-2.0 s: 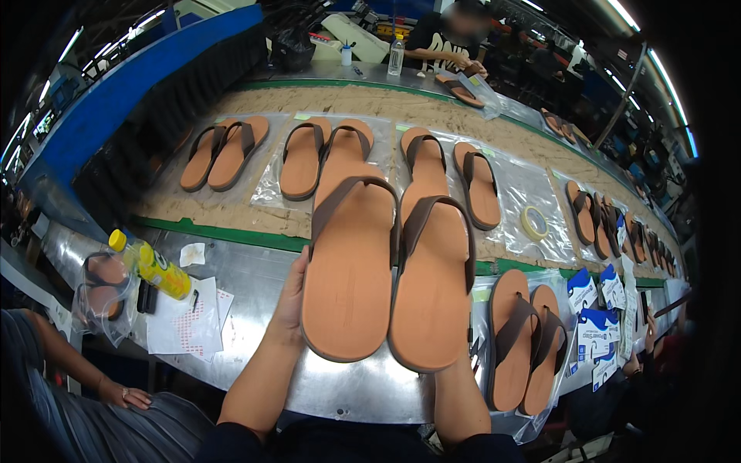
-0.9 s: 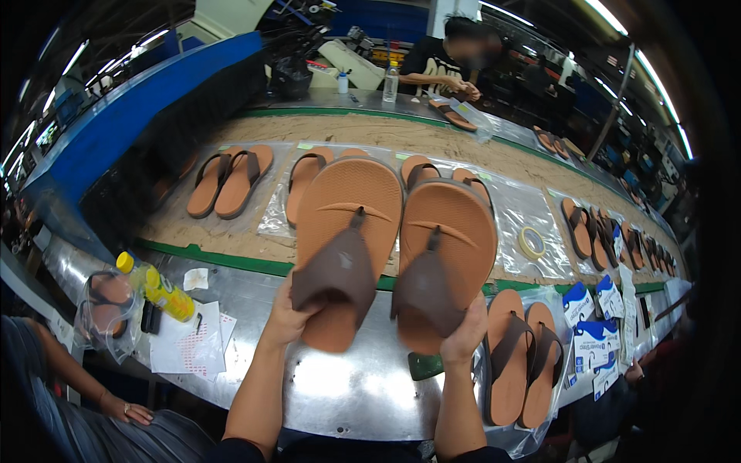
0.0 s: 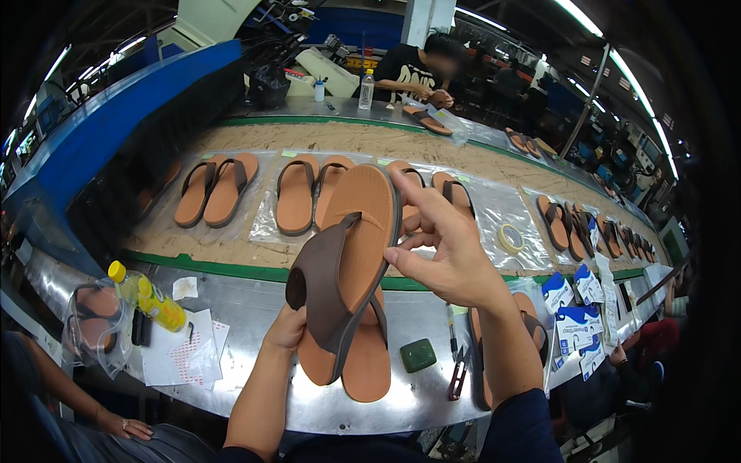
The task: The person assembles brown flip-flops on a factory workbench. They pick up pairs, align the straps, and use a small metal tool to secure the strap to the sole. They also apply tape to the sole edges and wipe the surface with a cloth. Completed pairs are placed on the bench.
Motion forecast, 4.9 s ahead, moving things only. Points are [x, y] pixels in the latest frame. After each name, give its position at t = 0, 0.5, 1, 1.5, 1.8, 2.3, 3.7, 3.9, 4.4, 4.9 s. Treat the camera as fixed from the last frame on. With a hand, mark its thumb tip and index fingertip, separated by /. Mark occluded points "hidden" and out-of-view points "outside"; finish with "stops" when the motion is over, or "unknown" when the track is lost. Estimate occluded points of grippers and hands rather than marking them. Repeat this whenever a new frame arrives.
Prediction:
brown flip-flop, left foot: [345, 272] [354, 275] [357, 284] [369, 292] [352, 287] [362, 292] [322, 291] [316, 297] [320, 266] [304, 272]
small white cloth: [185, 288] [185, 288] [185, 288] [185, 288] [185, 288] [185, 288] [161, 241] [141, 227] [176, 225] [208, 223]
yellow plastic bottle: [149, 299] [149, 299] [149, 299] [149, 299] [149, 299] [149, 299] [149, 299] [149, 299] [153, 297] [133, 243]
left hand: [319, 299]/[330, 281] [328, 313]/[334, 286] [323, 324]/[330, 296] [328, 328]/[332, 299] [324, 320]/[332, 295] [324, 323]/[336, 299] [293, 260]/[298, 250] [295, 254]/[302, 242] [297, 256]/[298, 240] [275, 261]/[284, 246]
right hand: [393, 258]/[396, 169] [410, 256]/[406, 187] [426, 241]/[425, 221] [441, 211]/[415, 223] [413, 278]/[407, 202] [433, 271]/[419, 212] [157, 235]/[170, 235] [125, 236]/[139, 227] [127, 287]/[125, 266] [187, 210]/[195, 222]

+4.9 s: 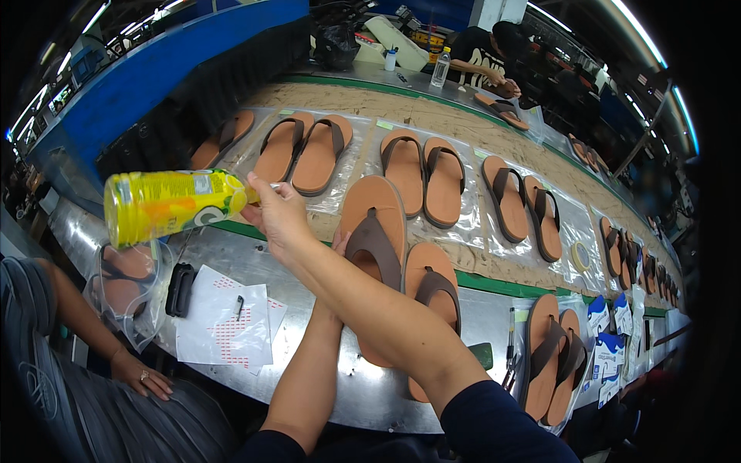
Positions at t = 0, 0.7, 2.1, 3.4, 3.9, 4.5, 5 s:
brown flip-flop, left foot: [373, 255] [369, 254] [409, 308] [407, 311] [403, 315] [392, 312] [372, 305]
brown flip-flop, right foot: [433, 299] [433, 299] [433, 299] [433, 299] [433, 299] [433, 299] [450, 304]
small white cloth: [273, 189] hidden [484, 265] [491, 313] hidden hidden hidden
yellow plastic bottle: [176, 204] [202, 277] [195, 263] stops
left hand: [344, 238]/[353, 222] [344, 233]/[358, 219] [392, 266]/[407, 237] [389, 267]/[400, 236] [390, 267]/[405, 238] [377, 272]/[395, 242] [363, 266]/[382, 246]
right hand: [251, 171]/[257, 185] [153, 235]/[154, 229] [488, 271]/[488, 264] [481, 318]/[489, 308] [450, 277]/[451, 225] [466, 238]/[468, 219] [461, 308]/[452, 300]

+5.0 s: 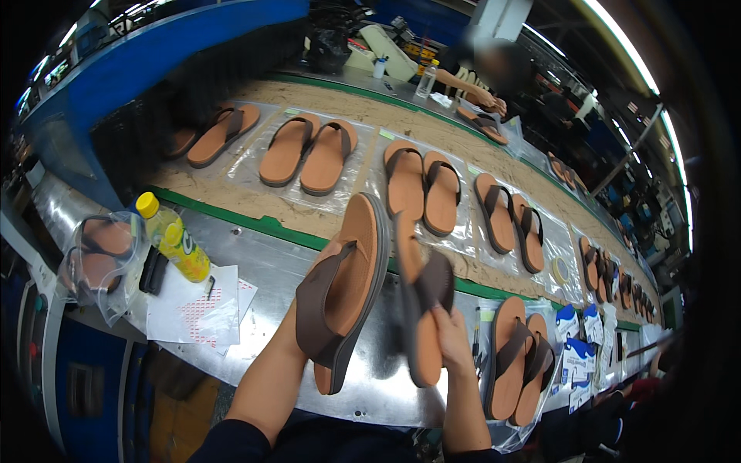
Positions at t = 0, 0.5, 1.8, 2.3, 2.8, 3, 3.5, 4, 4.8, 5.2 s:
brown flip-flop, left foot: [345, 292] [340, 289] [343, 274] [322, 243] [513, 231] [572, 253] [565, 246] [566, 254] stops
brown flip-flop, right foot: [421, 301] [430, 282] [449, 296] [425, 285] [591, 290] [618, 298] [592, 257] [578, 266] [588, 274] [588, 274]
brown flip-flop, left foot: [494, 213] [494, 213] [494, 213] [494, 213] [494, 213] [494, 213] [494, 213] [494, 213] [494, 213] [505, 225]
brown flip-flop, right foot: [528, 234] [528, 234] [528, 234] [528, 234] [528, 234] [528, 234] [528, 234] [528, 234] [528, 234] [540, 242]
roll of tape: [559, 271] [559, 271] [559, 271] hidden hidden hidden hidden hidden hidden [533, 261]
left hand: [339, 252]/[358, 237] [330, 247]/[338, 223] [307, 260]/[342, 245] [297, 274]/[352, 250] [496, 416]/[532, 372] [470, 402]/[494, 380] [388, 308]/[388, 297] [384, 319]/[384, 306] [387, 323]/[387, 308] [390, 320]/[390, 303]
right hand: [432, 304]/[423, 298] [421, 322]/[439, 284] [464, 269]/[431, 265] [417, 318]/[461, 270] [536, 286]/[513, 266] [579, 281]/[562, 263] [583, 257]/[581, 258] [575, 282]/[573, 281] [551, 239]/[555, 249] [520, 221]/[532, 225]

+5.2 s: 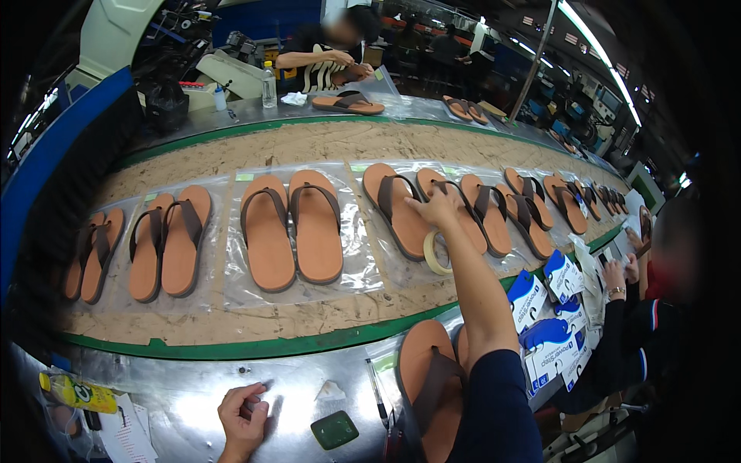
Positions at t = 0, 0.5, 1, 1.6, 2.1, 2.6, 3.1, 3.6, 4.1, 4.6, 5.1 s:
brown flip-flop, left foot: [397, 211] [442, 126] [225, 317] [180, 374] [176, 369] [180, 372] [176, 364] [180, 361] [193, 384] [194, 400] [191, 404]
brown flip-flop, right foot: [454, 208] [475, 145] [243, 315] [232, 374] [222, 369] [223, 371] [220, 366] [222, 369] [239, 387] [231, 401] [233, 401]
brown flip-flop, left foot: [267, 231] [267, 231] [267, 231] [267, 231] [267, 231] [243, 246] [170, 251] [167, 269] stops
brown flip-flop, right foot: [316, 226] [316, 226] [316, 226] [316, 226] [316, 226] [291, 239] [207, 248] [196, 274] stops
brown flip-flop, left foot: [149, 248] [149, 248] [149, 248] [149, 248] [149, 248] [149, 248] [116, 256] stops
brown flip-flop, right foot: [185, 241] [185, 241] [185, 241] [185, 241] [185, 241] [185, 241] [144, 242] [146, 248] stops
roll of tape: [438, 252] [445, 249] [445, 249] [442, 269] [391, 222] [395, 241] [395, 241] [334, 256] [305, 295] stops
clear plastic bag: [415, 231] [415, 231] [415, 231] [415, 231] [415, 231] [415, 231] [415, 231] [320, 233] [295, 278] stops
left hand: [264, 405]/[258, 387] [267, 405]/[262, 386] [185, 381]/[210, 345] [157, 359]/[196, 335] [160, 356]/[199, 336] [154, 356]/[190, 337] [155, 347]/[191, 329] [156, 357]/[194, 340] [141, 387]/[164, 368] [185, 419]/[147, 395] [210, 410]/[157, 379]
right hand: [409, 201]/[431, 196] [473, 133]/[465, 148] [235, 289]/[250, 306] [433, 261]/[442, 248] [380, 218]/[392, 207] [310, 257]/[341, 231] [225, 274]/[260, 241] [304, 271]/[331, 256] [247, 398]/[263, 359] [245, 408]/[260, 377] [266, 406]/[262, 362]

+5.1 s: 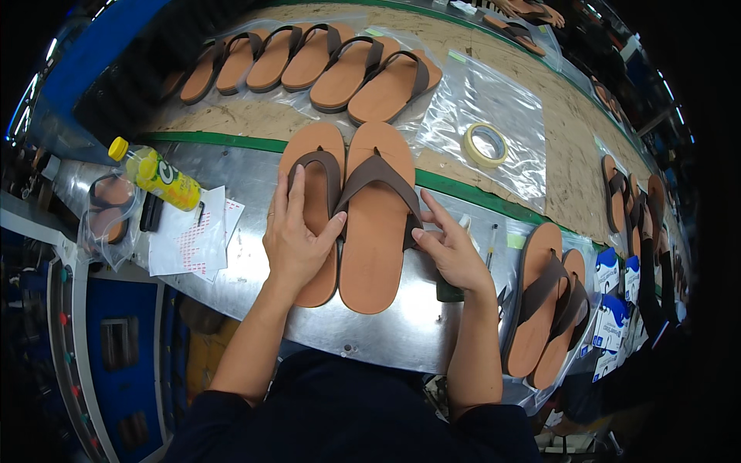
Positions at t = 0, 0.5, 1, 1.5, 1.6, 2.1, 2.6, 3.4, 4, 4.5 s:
brown flip-flop, left foot: [310, 214] [313, 215] [307, 215] [308, 210] [305, 211] [316, 214] [307, 218] [322, 244] [363, 320] [371, 322]
brown flip-flop, right foot: [377, 216] [369, 218] [374, 218] [426, 200] [431, 202] [428, 203] [391, 212] stops
pen-shaped metal tool: [490, 249] [490, 249] [490, 249] [490, 249] [490, 249] [490, 249] [490, 249] [528, 256] [394, 332] [397, 322]
left hand: [346, 219]/[299, 167] [285, 217]/[278, 202] [284, 233]/[278, 220] [333, 227]/[326, 215] [322, 222]/[318, 217] [288, 225]/[288, 209] [295, 235]/[300, 215] [304, 246]/[320, 234] [373, 318]/[380, 294] [378, 320]/[383, 299]
right hand: [414, 232]/[423, 190] [332, 213]/[363, 164] [400, 226]/[431, 199] [424, 218]/[409, 208] [424, 221]/[410, 211] [434, 220]/[421, 212] [423, 215]/[427, 198] [533, 229]/[534, 218] [395, 342]/[393, 336] [398, 328]/[388, 335]

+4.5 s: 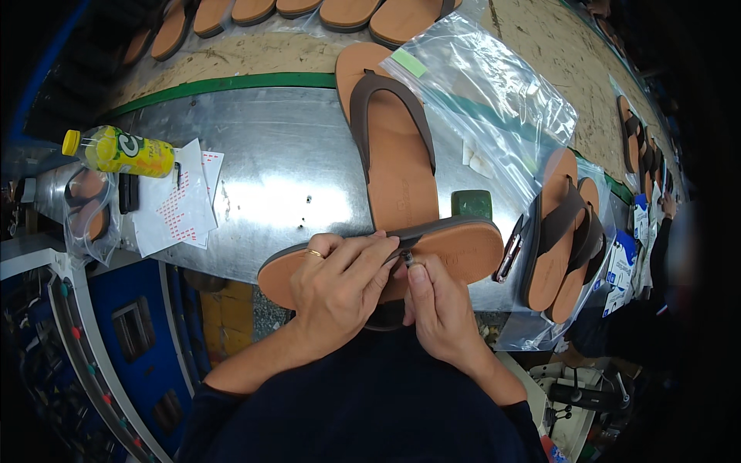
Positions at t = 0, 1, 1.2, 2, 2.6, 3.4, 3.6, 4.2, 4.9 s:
brown flip-flop, left foot: [380, 264] [323, 235] [333, 258] [330, 252] [342, 237] [348, 289] [347, 267] [356, 256] [347, 265]
roll of tape: [495, 64] [495, 64] [495, 64] [520, 79] [533, 31] [536, 53] stops
clear plastic bag: [484, 110] [484, 110] [484, 110] [542, 40] [528, 52] [520, 65] stops
pen-shaped metal tool: [409, 260] hidden hidden hidden hidden [425, 287] [393, 267] [367, 249] [367, 253]
left hand: [387, 261]/[391, 237] [268, 222]/[272, 204] [303, 238]/[309, 218] [292, 234]/[293, 218] [297, 225]/[302, 215] [359, 287]/[362, 270] [355, 267]/[357, 246] [344, 253]/[348, 227] [352, 255]/[350, 231]
right hand: [410, 268]/[400, 275] [451, 237]/[477, 218] [472, 171]/[491, 156] [505, 75]/[518, 67] [529, 44]/[539, 36] [423, 291]/[422, 300] [398, 275]/[386, 283] [378, 255]/[369, 275] [368, 267]/[370, 268]

